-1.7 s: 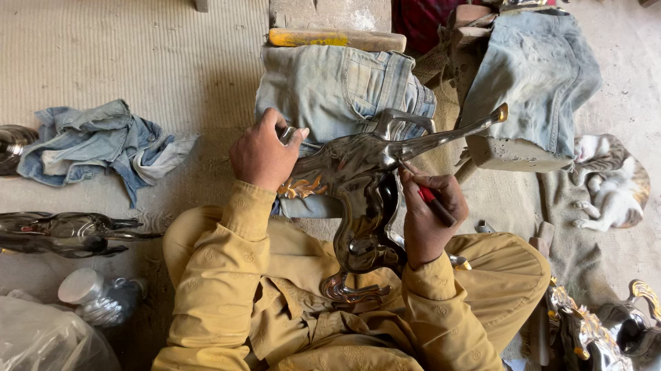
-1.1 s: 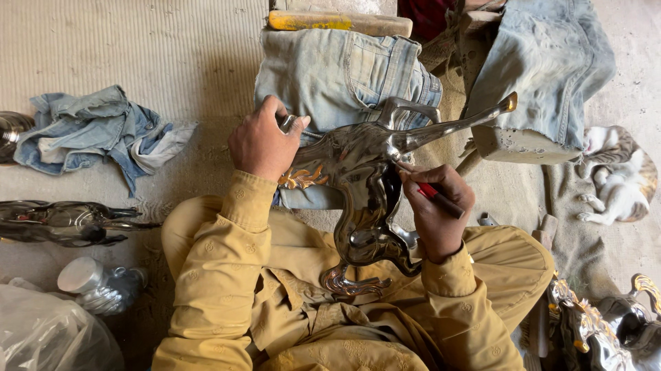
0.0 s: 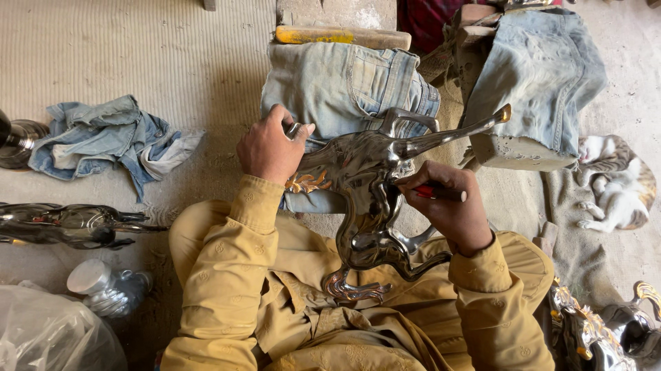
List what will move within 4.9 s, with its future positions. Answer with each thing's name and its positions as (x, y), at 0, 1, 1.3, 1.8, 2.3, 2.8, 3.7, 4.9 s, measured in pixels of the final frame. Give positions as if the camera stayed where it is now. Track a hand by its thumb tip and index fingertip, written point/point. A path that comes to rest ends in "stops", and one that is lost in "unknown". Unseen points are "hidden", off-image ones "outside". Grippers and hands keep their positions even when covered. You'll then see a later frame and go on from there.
shiny metal horse statue with gold mane: (368, 185) (376, 138) (373, 133) (372, 138) stops
red-handled scraping tool: (431, 192) (472, 210) (463, 202) (460, 200) (436, 143) (432, 132) (433, 125) (431, 174)
left hand: (313, 128)/(289, 124) (313, 62)/(289, 55) (306, 45)/(293, 51) (341, 89)/(328, 73) (338, 94)/(328, 77) (337, 95)/(328, 78) (329, 91)/(323, 80) (330, 90)/(324, 82)
right hand: (403, 190)/(411, 193) (456, 187)/(461, 190) (450, 179)/(454, 185) (442, 179)/(449, 181) (409, 141)/(414, 136) (404, 133)/(410, 129) (402, 133)/(411, 132) (406, 166)/(415, 170)

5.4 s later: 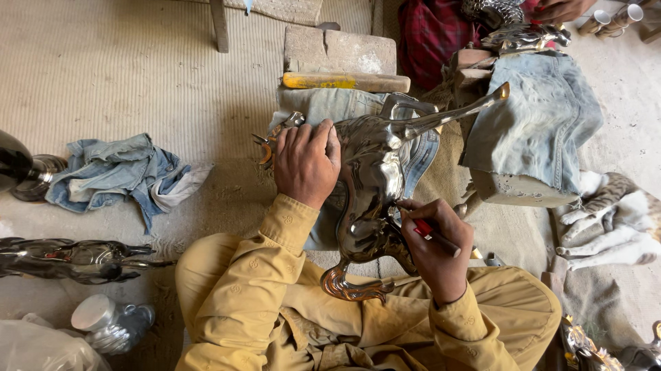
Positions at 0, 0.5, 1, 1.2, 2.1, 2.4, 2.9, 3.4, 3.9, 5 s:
red-handled scraping tool: (428, 231) (423, 236) (426, 218) (427, 210) (452, 223) (464, 172) (460, 152) (456, 155) (442, 162) (430, 169)
right hand: (404, 215)/(414, 220) (401, 221)/(410, 224) (399, 222)/(409, 222) (405, 228)/(411, 222) (423, 221)/(427, 218) (439, 149)/(446, 154) (440, 128)/(447, 140) (436, 128)/(445, 143) (419, 139)/(430, 153) (406, 153)/(415, 161)

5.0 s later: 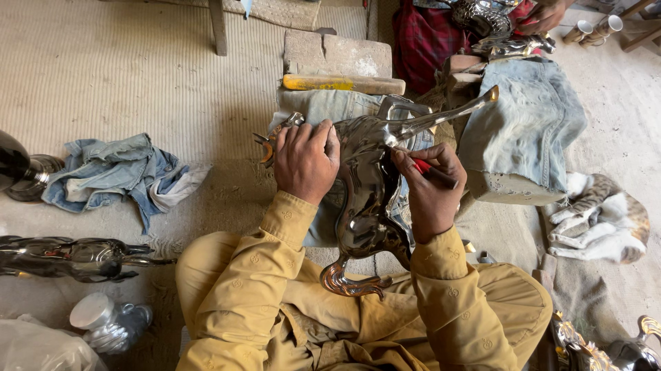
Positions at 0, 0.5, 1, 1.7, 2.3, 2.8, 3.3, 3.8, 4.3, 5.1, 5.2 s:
red-handled scraping tool: (426, 168) (421, 168) (423, 164) (423, 164) (425, 184) (427, 201) (423, 218) (418, 233) (418, 225) (417, 215) (419, 218)
right hand: (402, 153)/(410, 160) (398, 157)/(408, 162) (394, 161)/(404, 161) (393, 172)/(409, 171) (397, 184)/(410, 186) (400, 191)/(411, 198) (401, 207)/(409, 216) (396, 220)/(403, 225) (394, 222)/(404, 225) (398, 234)/(404, 227) (403, 237)/(407, 231)

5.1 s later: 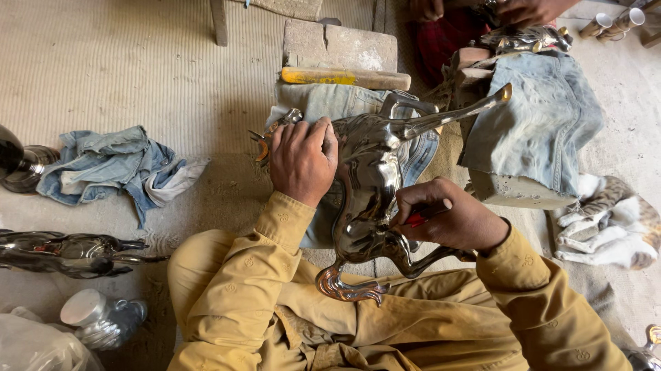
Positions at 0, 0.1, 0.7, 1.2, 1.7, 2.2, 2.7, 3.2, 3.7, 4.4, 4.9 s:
shiny metal horse statue with gold mane: (369, 175) (368, 176) (369, 176) (359, 186) (342, 216) (341, 223) (380, 172) (385, 159) stops
red-handled scraping tool: (418, 217) (421, 221) (439, 251) (456, 235) (442, 230) (417, 265) (414, 263) (416, 255) (419, 261) (416, 271) (412, 251)
left hand: (329, 128)/(325, 120) (329, 128)/(325, 121) (329, 129)/(325, 122) (325, 214)/(315, 193) (357, 296)/(326, 251) (330, 288)/(317, 244) (311, 223)/(319, 180) (317, 209)/(321, 175) (323, 208)/(323, 178) (325, 214)/(324, 176) (323, 214)/(323, 176)
right hand: (399, 237)/(404, 230) (403, 240)/(407, 234) (422, 256)/(421, 248) (435, 222)/(440, 226) (424, 221)/(429, 224) (405, 255)/(408, 255) (404, 244)/(409, 244) (398, 243)/(403, 242) (396, 246)/(404, 251) (389, 257)/(399, 259) (399, 265)/(401, 262)

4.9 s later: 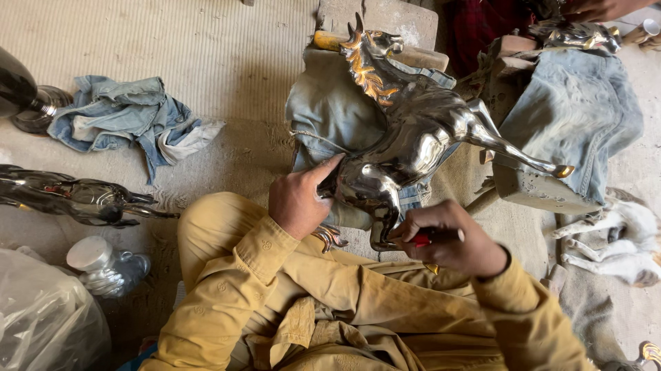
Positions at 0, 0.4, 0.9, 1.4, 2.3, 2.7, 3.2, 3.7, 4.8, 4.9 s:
red-handled scraping tool: (424, 238) (414, 228) (443, 233) (468, 259) (414, 261) (429, 253) (424, 259) (423, 245) (429, 239) (435, 241)
right hand: (409, 250)/(412, 248) (413, 250)/(416, 237) (431, 253)/(440, 245) (440, 257)/(449, 259) (395, 243)/(401, 240) (406, 233)/(413, 238) (398, 243)/(406, 247) (399, 249)/(403, 245) (423, 258)/(433, 249) (427, 259)/(436, 255)

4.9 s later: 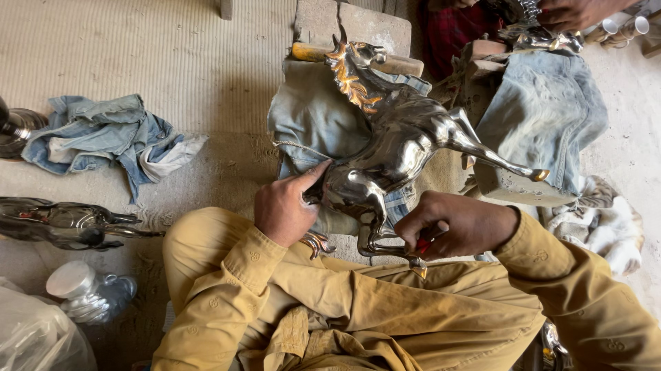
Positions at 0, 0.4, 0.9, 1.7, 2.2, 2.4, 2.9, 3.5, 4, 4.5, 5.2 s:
shiny metal horse statue with gold mane: (398, 150) (397, 150) (395, 147) (336, 171) (338, 170) (336, 169) (334, 172) (330, 171) (329, 170) (331, 171) (331, 175)
red-handled scraping tool: (423, 242) (467, 257) (414, 254) (438, 82) (446, 83) (471, 94) (485, 175) (474, 158) (473, 176) (452, 204) (435, 212)
left hand: (325, 195)/(328, 159) (324, 202)/(329, 158) (433, 94)/(408, 84) (284, 162)/(268, 165) outside outside (310, 189)/(266, 139) (300, 196)/(255, 145) (300, 195)/(255, 145) (303, 196)/(256, 146) (307, 206)/(258, 163)
right hand: (417, 261)/(425, 256) (435, 256)/(441, 255) (395, 236)/(402, 242) (412, 70)/(429, 76) (418, 73)/(432, 80) (449, 73)/(462, 83) (457, 165)/(470, 166) (445, 162)/(457, 161) (442, 167)/(454, 171) (437, 179)/(441, 190) (421, 186)/(424, 201)

